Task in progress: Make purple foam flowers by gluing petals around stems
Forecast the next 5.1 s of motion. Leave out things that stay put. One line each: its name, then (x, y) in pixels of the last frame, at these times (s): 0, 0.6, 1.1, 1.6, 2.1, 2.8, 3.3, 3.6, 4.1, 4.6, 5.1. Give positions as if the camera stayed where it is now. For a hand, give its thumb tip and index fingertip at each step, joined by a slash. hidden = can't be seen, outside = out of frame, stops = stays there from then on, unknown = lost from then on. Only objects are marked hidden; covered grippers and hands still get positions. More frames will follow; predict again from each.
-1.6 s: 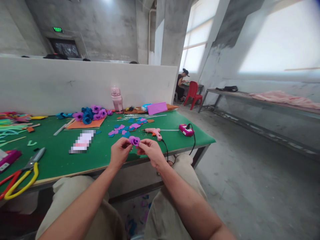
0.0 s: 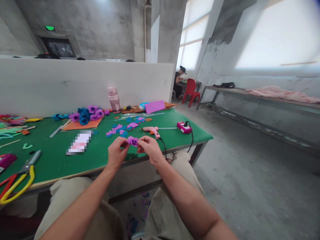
left hand: (129, 143)/(130, 144) (129, 143)/(130, 145) (135, 146)/(134, 146) (135, 147)/(134, 146) (134, 146)/(134, 145) (135, 146)/(135, 146) (136, 147)/(136, 147) (132, 143)/(130, 143) (129, 145)/(129, 148) (128, 142)/(129, 141) (128, 141)/(129, 141)
right hand: (137, 142)/(138, 143) (136, 144)/(137, 144) (135, 142)/(137, 143) (137, 140)/(139, 143) (138, 140)/(140, 142) (138, 138)/(139, 143) (139, 138)/(141, 143) (142, 133)/(142, 140) (127, 149)/(129, 142) (134, 142)/(134, 136) (137, 137)/(136, 137)

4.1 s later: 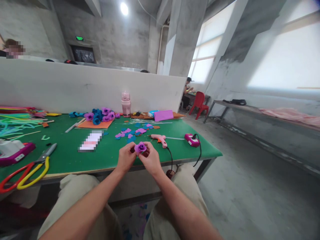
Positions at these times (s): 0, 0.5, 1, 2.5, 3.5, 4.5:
left hand: (138, 150)/(138, 152) (138, 146)/(139, 145) (139, 146)/(139, 146) (140, 148)/(141, 147) stops
right hand: (136, 153)/(140, 146) (144, 147)/(145, 141) (148, 143)/(146, 143) (149, 144)/(148, 148) (146, 149)/(148, 150) (151, 142)/(149, 143)

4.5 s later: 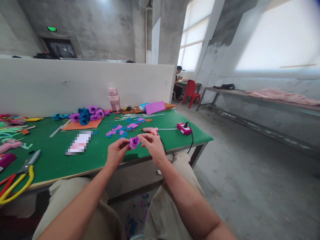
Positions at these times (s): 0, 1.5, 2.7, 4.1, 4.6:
left hand: (132, 144)/(132, 144) (132, 145)/(132, 144) (134, 146)/(134, 145) (136, 151)/(134, 152) (136, 151)/(134, 153)
right hand: (139, 137)/(138, 137) (139, 138)/(138, 141) (139, 138)/(138, 140) (137, 143)/(137, 144) (138, 143)/(140, 145)

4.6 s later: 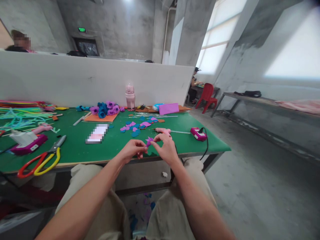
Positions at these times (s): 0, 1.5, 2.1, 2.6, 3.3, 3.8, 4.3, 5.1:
purple foam flower: (150, 141) (144, 137) (147, 141) (148, 143) (145, 133) (147, 132) (145, 120) (141, 125)
left hand: (150, 148)/(146, 150) (145, 140)/(143, 140) (145, 140)/(146, 140) (146, 141)/(147, 141) (145, 139)/(142, 139) (145, 137)/(143, 139) (140, 124)/(142, 123) (134, 123)/(136, 122)
right hand: (152, 141)/(154, 143) (159, 135)/(158, 136) (153, 138)/(151, 139) (153, 139)/(152, 142) (144, 143)/(144, 141) (143, 137)/(142, 136) (146, 124)/(145, 126) (143, 133)/(142, 135)

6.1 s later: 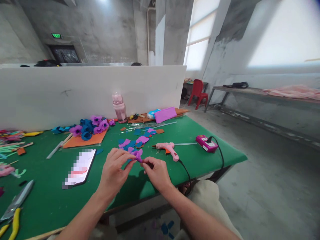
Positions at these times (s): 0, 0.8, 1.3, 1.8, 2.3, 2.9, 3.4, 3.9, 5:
purple foam flower: (137, 155) (137, 154) (137, 153) (137, 154) (136, 155) (136, 154) (137, 154) (141, 150) (130, 155)
right hand: (143, 163)/(140, 166) (145, 162)/(141, 164) (145, 162)/(140, 164) (145, 163)/(141, 163) (145, 162)/(141, 163) (143, 163)/(140, 165) (143, 163)/(139, 165) (147, 158)/(143, 158) (144, 158)/(143, 156)

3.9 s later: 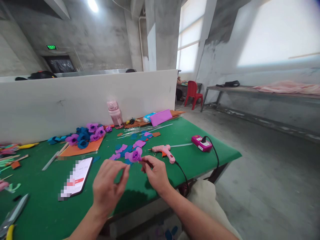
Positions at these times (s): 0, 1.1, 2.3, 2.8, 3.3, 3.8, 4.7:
purple foam flower: (135, 155) (125, 160) (134, 167) (135, 167) (135, 168) (137, 167) (138, 168)
left hand: (126, 168)/(128, 168) (133, 165)/(133, 161) (132, 168)/(134, 165) (132, 167)/(134, 165) (131, 167)/(134, 166) (133, 169)/(136, 170) (134, 169)/(137, 170)
right hand: (142, 162)/(138, 163) (140, 162)/(138, 161) (140, 166)/(139, 167) (141, 166)/(139, 166) (138, 168)/(139, 168) (141, 164)/(140, 164) (140, 161)/(140, 166)

